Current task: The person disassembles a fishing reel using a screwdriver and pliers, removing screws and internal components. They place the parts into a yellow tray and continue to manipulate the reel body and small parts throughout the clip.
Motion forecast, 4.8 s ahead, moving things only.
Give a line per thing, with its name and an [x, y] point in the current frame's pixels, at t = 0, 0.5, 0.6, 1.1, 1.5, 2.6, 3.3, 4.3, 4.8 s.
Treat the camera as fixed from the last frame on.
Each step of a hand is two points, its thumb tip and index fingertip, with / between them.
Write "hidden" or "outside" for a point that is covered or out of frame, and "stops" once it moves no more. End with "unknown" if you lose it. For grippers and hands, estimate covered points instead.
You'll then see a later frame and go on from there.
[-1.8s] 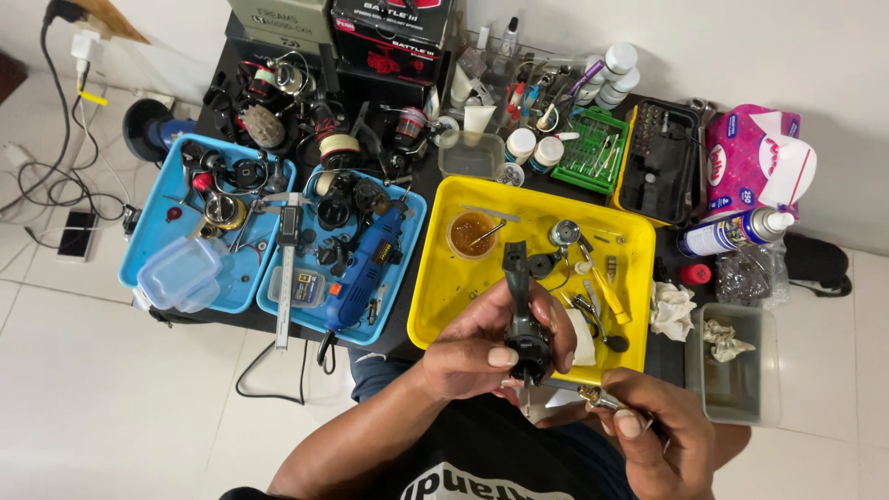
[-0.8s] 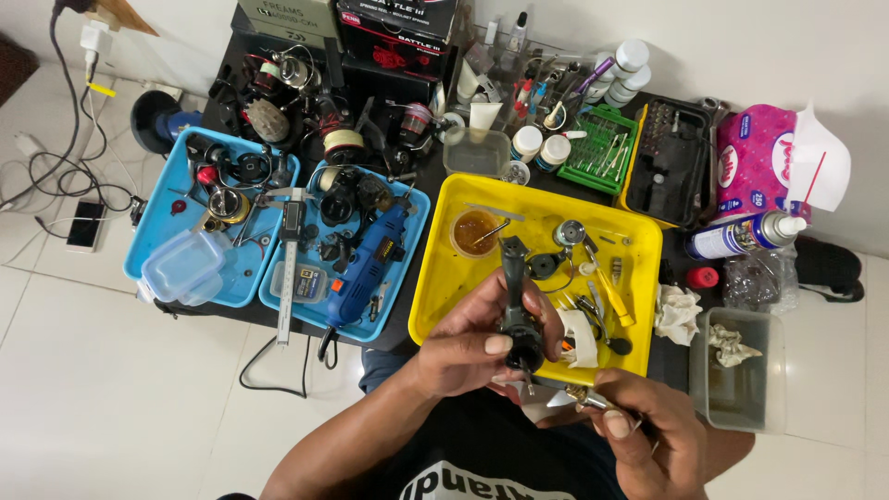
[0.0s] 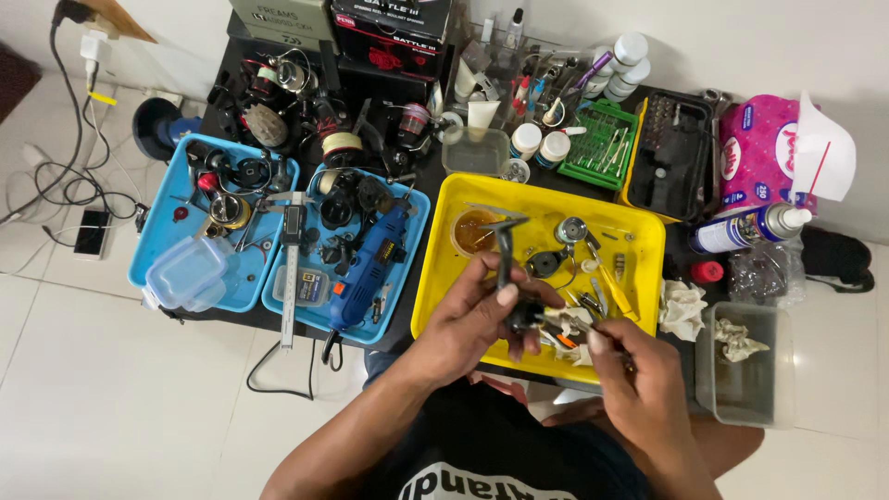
dark fishing reel body: [518, 308] [475, 297] [473, 297] [461, 297] [467, 301] [462, 300] [480, 298] [501, 300] [508, 302]
orange and black screwdriver: [563, 337] [563, 337] [563, 337] [563, 337] [563, 337] [563, 337] [557, 329] [601, 357] [565, 353]
silver metal tool: [590, 329] [538, 308] [533, 306] [512, 302] [515, 320] [531, 337] [531, 337] [531, 337] hidden
white wiping cloth: [574, 333] [574, 333] [574, 333] [574, 333] [574, 333] [583, 327] [566, 310] [609, 318] [609, 318]
left hand: [513, 295]/[517, 285] [462, 266]/[473, 276] [460, 265]/[473, 278] [448, 259]/[473, 271] [420, 259]/[481, 269] [450, 286]/[469, 253] [453, 273]/[492, 243] [495, 286]/[506, 245] [505, 290]/[514, 243]
right hand: [593, 341]/[588, 349] [536, 313]/[546, 320] [531, 312]/[539, 316] [518, 306]/[526, 308] [526, 322]/[531, 320] [597, 325]/[600, 317] [555, 341]/[569, 326] [597, 365]/[588, 346] [555, 364]/[558, 336]

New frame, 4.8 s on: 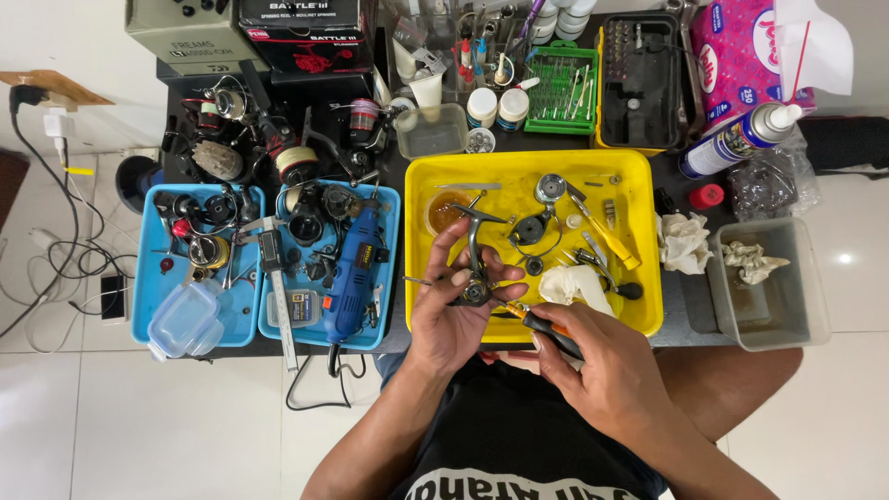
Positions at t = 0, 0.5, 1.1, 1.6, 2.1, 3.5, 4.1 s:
dark fishing reel body: [475, 287] [479, 288] [477, 277] [470, 274] [462, 271] [458, 281] [462, 285]
orange and black screwdriver: [545, 326] [541, 327] [540, 322] [520, 309] [516, 308] [522, 323] [534, 317]
left hand: [467, 276]/[469, 225] [476, 279]/[477, 223] [489, 291]/[483, 228] [484, 288]/[477, 224] [476, 285]/[463, 221] [468, 293]/[453, 232] [466, 292]/[451, 229]
right hand: [537, 340]/[535, 311] [534, 338]/[535, 313] [529, 328]/[534, 326] [516, 327]/[520, 298] [516, 321]/[515, 297] [515, 329]/[504, 305] [520, 323]/[533, 309]

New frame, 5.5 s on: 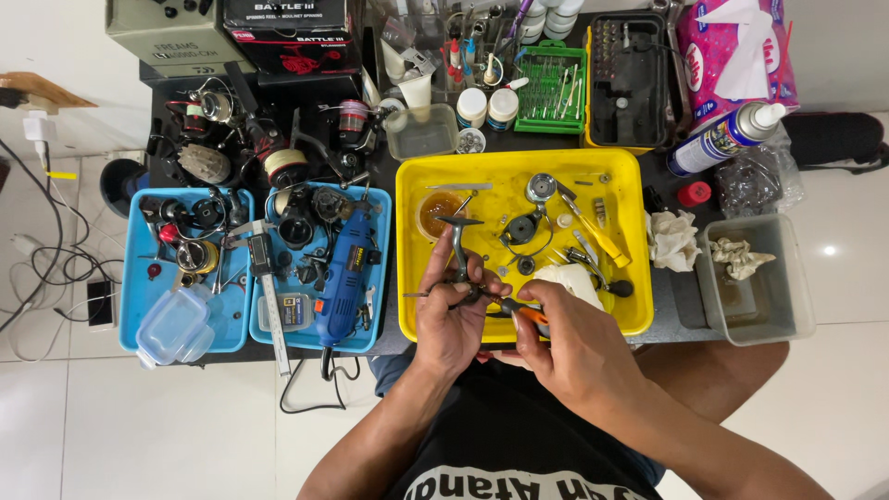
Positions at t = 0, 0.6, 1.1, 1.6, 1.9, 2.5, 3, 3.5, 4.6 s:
orange and black screwdriver: [525, 312] [522, 315] [519, 316] [518, 321] [521, 322] [532, 320] [539, 327] [532, 306] [521, 303]
right hand: [518, 322]/[525, 296] [511, 326]/[521, 293] [513, 322]/[523, 298] [493, 350]/[518, 302] [496, 348]/[522, 291] [521, 325]/[531, 287] [530, 332]/[528, 315] [504, 305]/[509, 284] [492, 304]/[508, 297]

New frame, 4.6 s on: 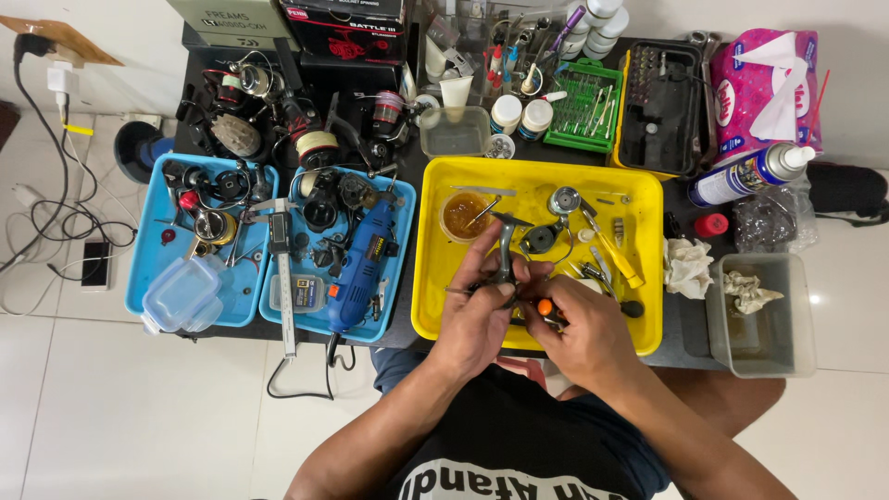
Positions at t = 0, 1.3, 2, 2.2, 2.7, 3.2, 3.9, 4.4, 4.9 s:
dark fishing reel body: [501, 281] [479, 286] [490, 296] [497, 299] [497, 304] [498, 308] [503, 310] [506, 314] [509, 316]
orange and black screwdriver: [546, 308] [679, 294] [604, 315] [578, 331] [568, 332] [568, 342] stops
left hand: [511, 293]/[502, 225] [471, 277]/[476, 221] [477, 299]/[497, 231] [485, 307]/[503, 236] [497, 323]/[510, 243] [507, 333]/[517, 242] [517, 327]/[519, 248] [518, 335]/[519, 253] [519, 341]/[523, 255]
right hand: [517, 307]/[534, 301] [653, 287]/[642, 282] [593, 332]/[600, 300] [572, 345]/[581, 318] [571, 346]/[567, 326] [564, 365]/[572, 310] [560, 352]/[562, 318] [563, 357]/[556, 343] [567, 352]/[559, 346]

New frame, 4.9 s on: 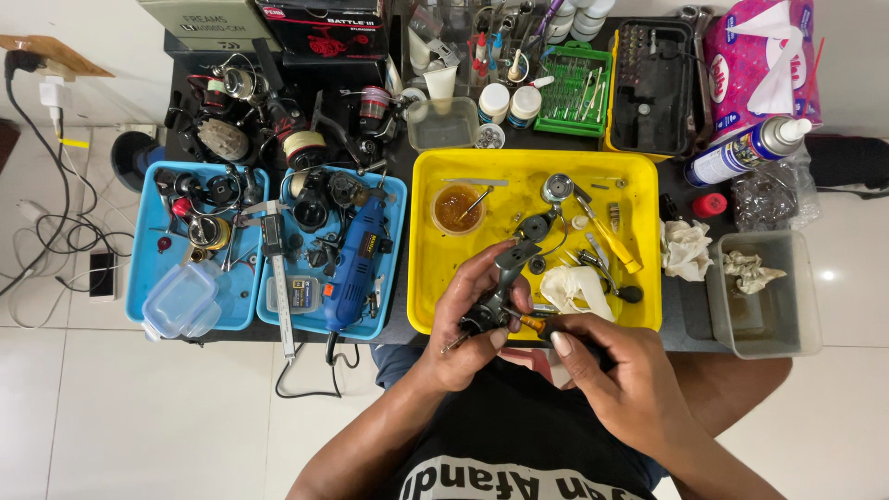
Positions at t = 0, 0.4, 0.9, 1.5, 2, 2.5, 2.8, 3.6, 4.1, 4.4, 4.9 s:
dark fishing reel body: [495, 307] [495, 304] [494, 302] [493, 296] [488, 296] [485, 290] [483, 288] [489, 294] stops
orange and black screwdriver: [561, 336] [562, 338] [554, 325] [568, 336] [560, 317] [554, 307] [558, 307] [561, 334] stops
left hand: [505, 332]/[508, 245] [507, 325]/[511, 241] [512, 317]/[512, 238] [503, 318]/[505, 234] [502, 315]/[495, 235] [500, 308]/[495, 228] [499, 305]/[494, 229] [497, 320]/[498, 228] [503, 319]/[500, 233] stops
right hand: [557, 342]/[550, 335] [551, 344]/[551, 315] [557, 333]/[542, 308] [561, 359]/[572, 319] [579, 329]/[581, 291] [586, 312]/[574, 280] [571, 314]/[574, 277] [560, 344]/[561, 320] [559, 352]/[563, 327] [557, 358]/[565, 326] [568, 354]/[567, 311]

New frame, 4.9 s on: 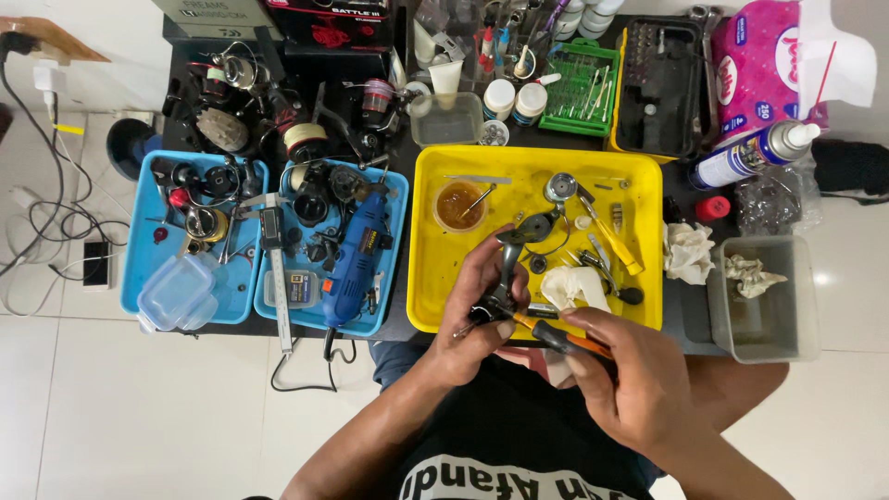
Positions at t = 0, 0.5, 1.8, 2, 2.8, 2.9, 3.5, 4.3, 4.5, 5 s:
dark fishing reel body: [499, 299] [499, 293] [503, 285] [504, 285] [497, 277] [496, 276] [495, 274] [488, 265] [489, 262] [497, 268]
orange and black screwdriver: [561, 339] [562, 333] [558, 326] [559, 327] [548, 329] [546, 318] [548, 316] [535, 300] stops
left hand: [513, 323]/[508, 234] [513, 317]/[505, 232] [491, 282]/[513, 221] [493, 281]/[515, 222] [499, 282]/[491, 214] [501, 281]/[495, 216] [500, 280]/[494, 213] [490, 270]/[480, 200] [488, 267]/[481, 198] [495, 272]/[492, 203]
right hand: [573, 357]/[572, 314] [572, 362]/[567, 304] [566, 332]/[567, 315] [563, 333]/[564, 316] [544, 348]/[549, 323] [556, 331]/[559, 302] [548, 331]/[554, 287] [530, 319]/[525, 272] [536, 318]/[524, 273] [533, 305]/[530, 277]

